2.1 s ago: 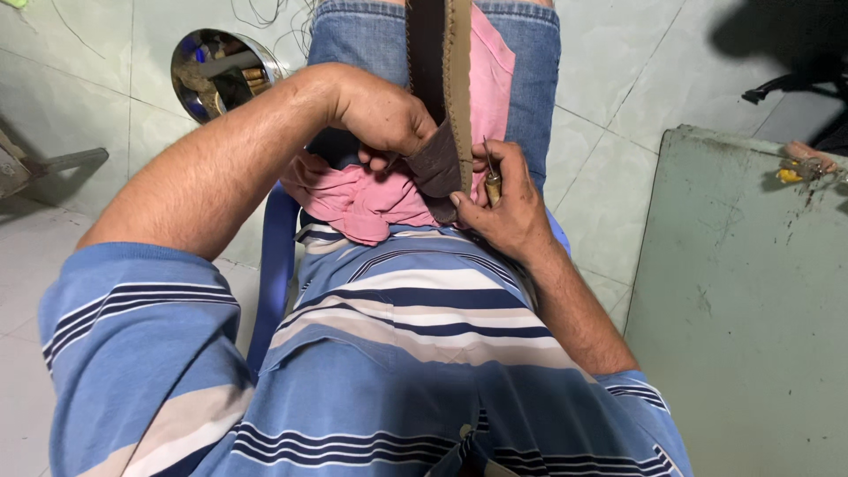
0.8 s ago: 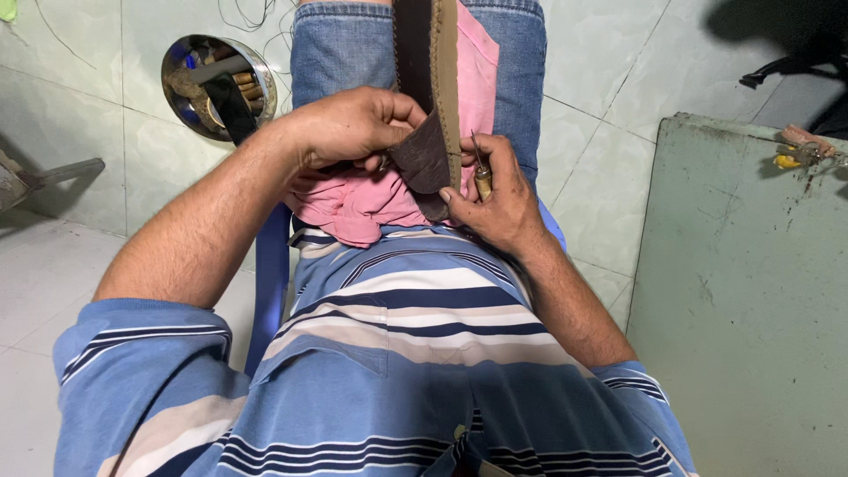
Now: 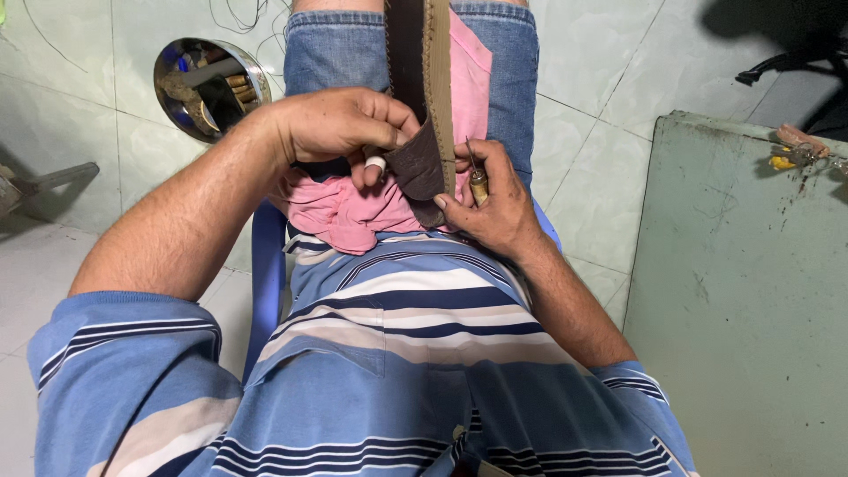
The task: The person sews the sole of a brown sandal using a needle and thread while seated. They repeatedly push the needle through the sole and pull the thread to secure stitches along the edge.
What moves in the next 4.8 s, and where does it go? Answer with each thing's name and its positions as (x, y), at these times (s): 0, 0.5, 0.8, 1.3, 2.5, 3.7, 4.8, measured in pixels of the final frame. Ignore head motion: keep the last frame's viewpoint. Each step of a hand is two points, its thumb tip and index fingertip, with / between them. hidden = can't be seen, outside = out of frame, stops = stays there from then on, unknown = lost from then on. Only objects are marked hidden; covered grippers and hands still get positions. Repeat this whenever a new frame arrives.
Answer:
brown sandal: (423, 103) (420, 108) (419, 109) (410, 117) (422, 120) (412, 124) (413, 123)
wooden-handled sewing awl: (477, 182) (475, 183) (476, 181) (538, 189) (493, 207) (495, 204) (487, 212)
dark sewing thread: (399, 138) (395, 111) (391, 101) (367, 101) (452, 98) (459, 166) (436, 191)
left hand: (407, 147)/(417, 156) (395, 127)/(368, 114) (399, 132)/(370, 129) (298, 52)/(325, 100) (447, 195)/(433, 101) (409, 121)/(412, 94) (439, 195)/(407, 109)
right hand: (441, 199)/(461, 150) (440, 201)/(459, 151) (442, 200)/(460, 150) (506, 194)/(507, 198) (491, 162)/(480, 180) (491, 167)/(490, 179) (465, 187)/(463, 195)

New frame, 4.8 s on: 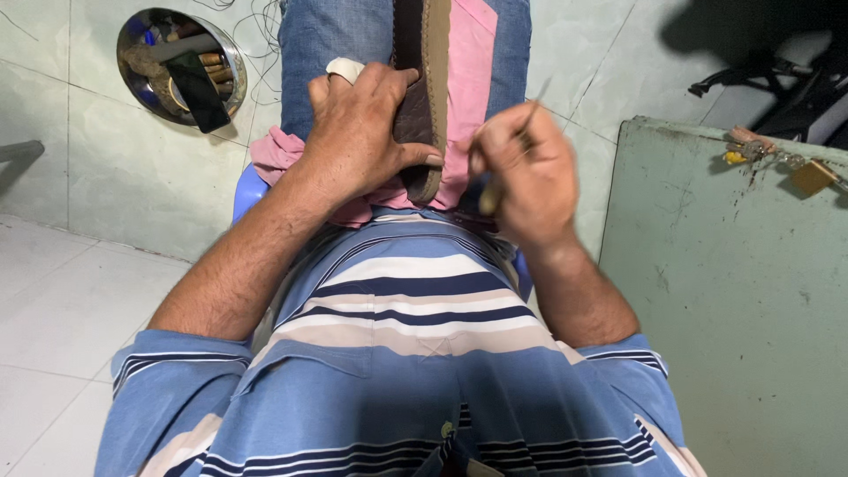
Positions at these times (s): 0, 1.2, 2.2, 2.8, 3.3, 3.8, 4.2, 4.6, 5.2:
wooden-handled sewing awl: (509, 162) (479, 132) (479, 174) (479, 171) (480, 159) (494, 149) (489, 159) (489, 157) (718, 128)
dark sewing thread: (458, 140) (457, 119) (488, 110) (491, 110) (484, 114) (482, 114) (479, 110) (482, 114) (521, 130)
left hand: (445, 163)/(416, 75) (434, 152)/(388, 118) (432, 153)/(392, 119) (432, 154)/(390, 118) (431, 152)/(392, 119) (431, 152)/(395, 119) (431, 153)/(391, 118) (431, 153)/(390, 119) (386, 133)/(383, 115)
right hand: (489, 134)/(484, 146) (440, 120)/(448, 117) (459, 165)/(461, 137) (458, 160)/(458, 134) (472, 160)/(458, 140) (483, 150)/(469, 133) (474, 156)/(462, 140) (471, 153)/(463, 137) (727, 115)/(770, 95)

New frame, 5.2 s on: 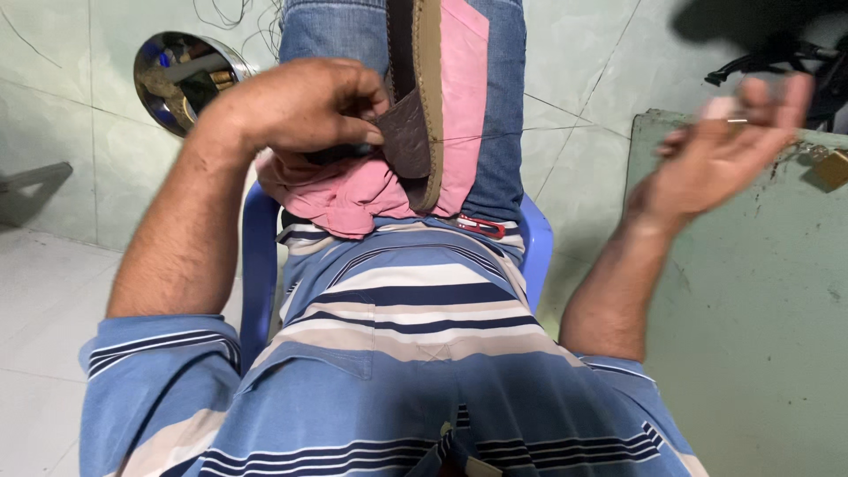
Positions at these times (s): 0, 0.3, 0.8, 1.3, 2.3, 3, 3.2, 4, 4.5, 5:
wooden-handled sewing awl: (722, 122) (474, 161) (483, 160) (487, 160) (510, 138) (525, 129) (523, 131) (532, 114) (553, 103) (653, 132)
dark sewing thread: (517, 131) (445, 137) (437, 143) (358, 101) (441, 146) (451, 143) (451, 146) (454, 140) (461, 137) (484, 133)
left hand: (379, 143)/(375, 125) (365, 113)/(361, 104) (351, 75)/(331, 62) (309, 77)/(320, 98) (452, 170)/(417, 60) (447, 172)/(441, 83) (447, 168)/(443, 81) (469, 156)/(439, 84) (458, 167)/(436, 85) (431, 132)/(429, 85)
right hand: (731, 108)/(777, 84) (449, 156)/(462, 135) (445, 154)/(459, 159) (455, 171)/(468, 174) (487, 122)/(490, 144) (504, 105)/(506, 132) (496, 113)/(501, 131) (505, 95)/(509, 120) (531, 84)/(536, 112) (695, 85)/(695, 47)

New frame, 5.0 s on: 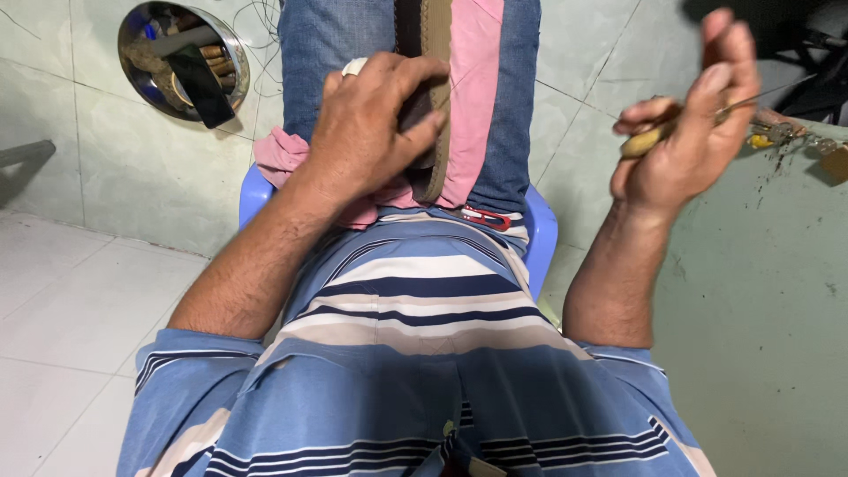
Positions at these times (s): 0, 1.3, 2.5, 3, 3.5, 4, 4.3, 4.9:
wooden-handled sewing awl: (676, 127) (485, 181) (482, 172) (495, 166) (493, 178) (500, 199) (493, 182) (487, 181)
dark sewing thread: (497, 123) (484, 74) (481, 83) (480, 86) (482, 88) (481, 100) stops
left hand: (442, 122)/(441, 70) (431, 103)/(447, 68) stops
right hand: (725, 79)/(726, 38) (466, 172)/(458, 141) (465, 163)/(457, 132) (478, 162)/(471, 142) (471, 164)/(466, 143) (481, 197)/(476, 172) (472, 173)/(471, 155) (467, 174)/(474, 159)

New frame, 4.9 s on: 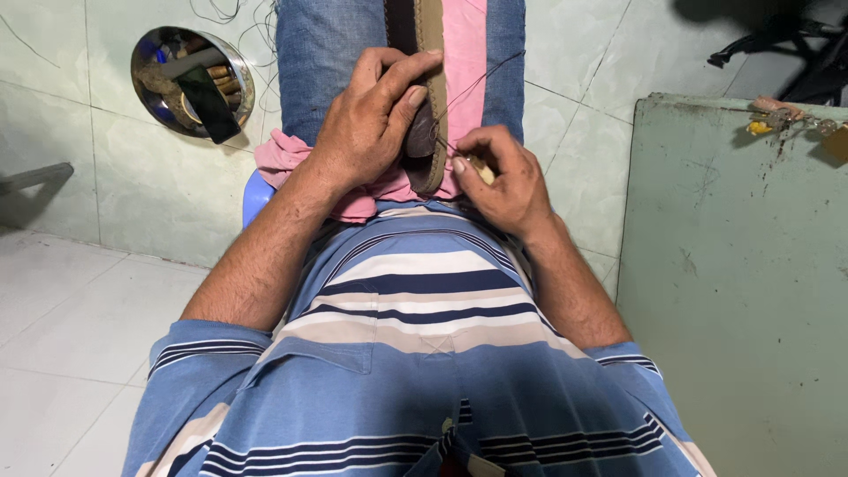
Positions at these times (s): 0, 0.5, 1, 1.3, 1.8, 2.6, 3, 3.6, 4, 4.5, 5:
wooden-handled sewing awl: (480, 167) outside (487, 137) (489, 131) (496, 138) (532, 129) (522, 148) (505, 175) (491, 191) (505, 138) (479, 129)
dark sewing thread: (469, 87) (547, 114) (449, 111) (450, 117) (355, 64) (461, 116) (451, 132) (445, 156) (435, 164) (452, 124) (438, 115)
left hand: (419, 90)/(435, 54) (413, 102)/(421, 44) (367, 106)/(392, 87) (327, 85)/(334, 76) (302, 34)/(303, 62) (451, 169)/(422, 43) (449, 166)/(421, 47) (466, 165)/(423, 58) (457, 164)/(420, 56) (459, 175)/(417, 57) (462, 168)/(419, 55)
right hand: (459, 160)/(466, 146) (823, 154)/outside (462, 128)/(465, 99) (457, 125)/(459, 124) (465, 145)/(475, 147) (504, 127)/(511, 145) (491, 151)/(496, 164) (504, 121)/(503, 158) (483, 147)/(486, 173) (480, 116)/(486, 94) (445, 119)/(444, 109)

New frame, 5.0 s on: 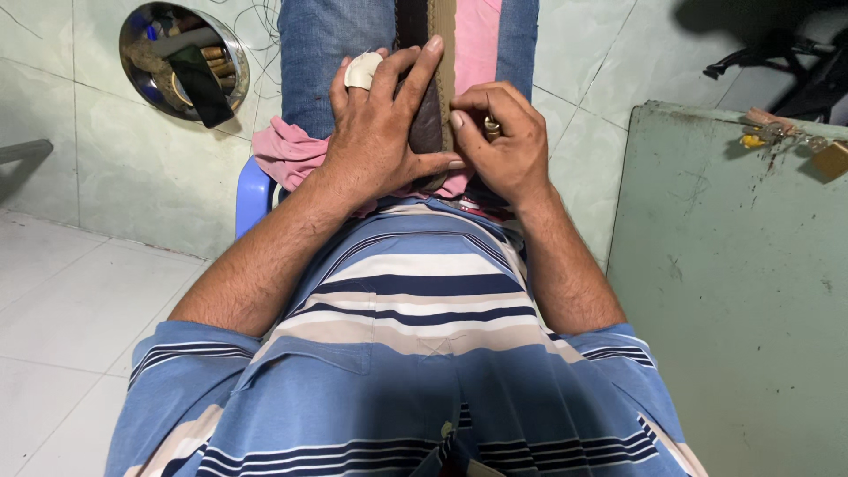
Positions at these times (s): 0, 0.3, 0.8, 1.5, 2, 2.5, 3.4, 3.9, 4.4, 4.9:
wooden-handled sewing awl: (492, 126) (503, 114) (486, 159) (510, 151) (496, 163) (490, 162) (782, 182) (483, 141) stops
dark sewing thread: (450, 109) (459, 103) (458, 116) (469, 111) (466, 121) (490, 108) (474, 128) (455, 117) (379, 100) (417, 63)
left hand: (469, 165)/(434, 46) (463, 169)/(436, 44) (471, 167)/(436, 45) (461, 171)/(437, 45) (465, 168)/(437, 44) (464, 166)/(438, 44) (419, 148)/(408, 35) (383, 112)/(390, 89) (339, 120)/(345, 129) (412, 11)/(418, 26)
right hand: (457, 113)/(456, 103) (462, 104)/(469, 93) (473, 153)/(463, 121) (490, 144)/(480, 121) (480, 146)/(472, 122) (477, 151)/(470, 132) (803, 127)/(841, 104) (452, 141)/(465, 121) (443, 153)/(471, 142) (442, 152)/(473, 142)

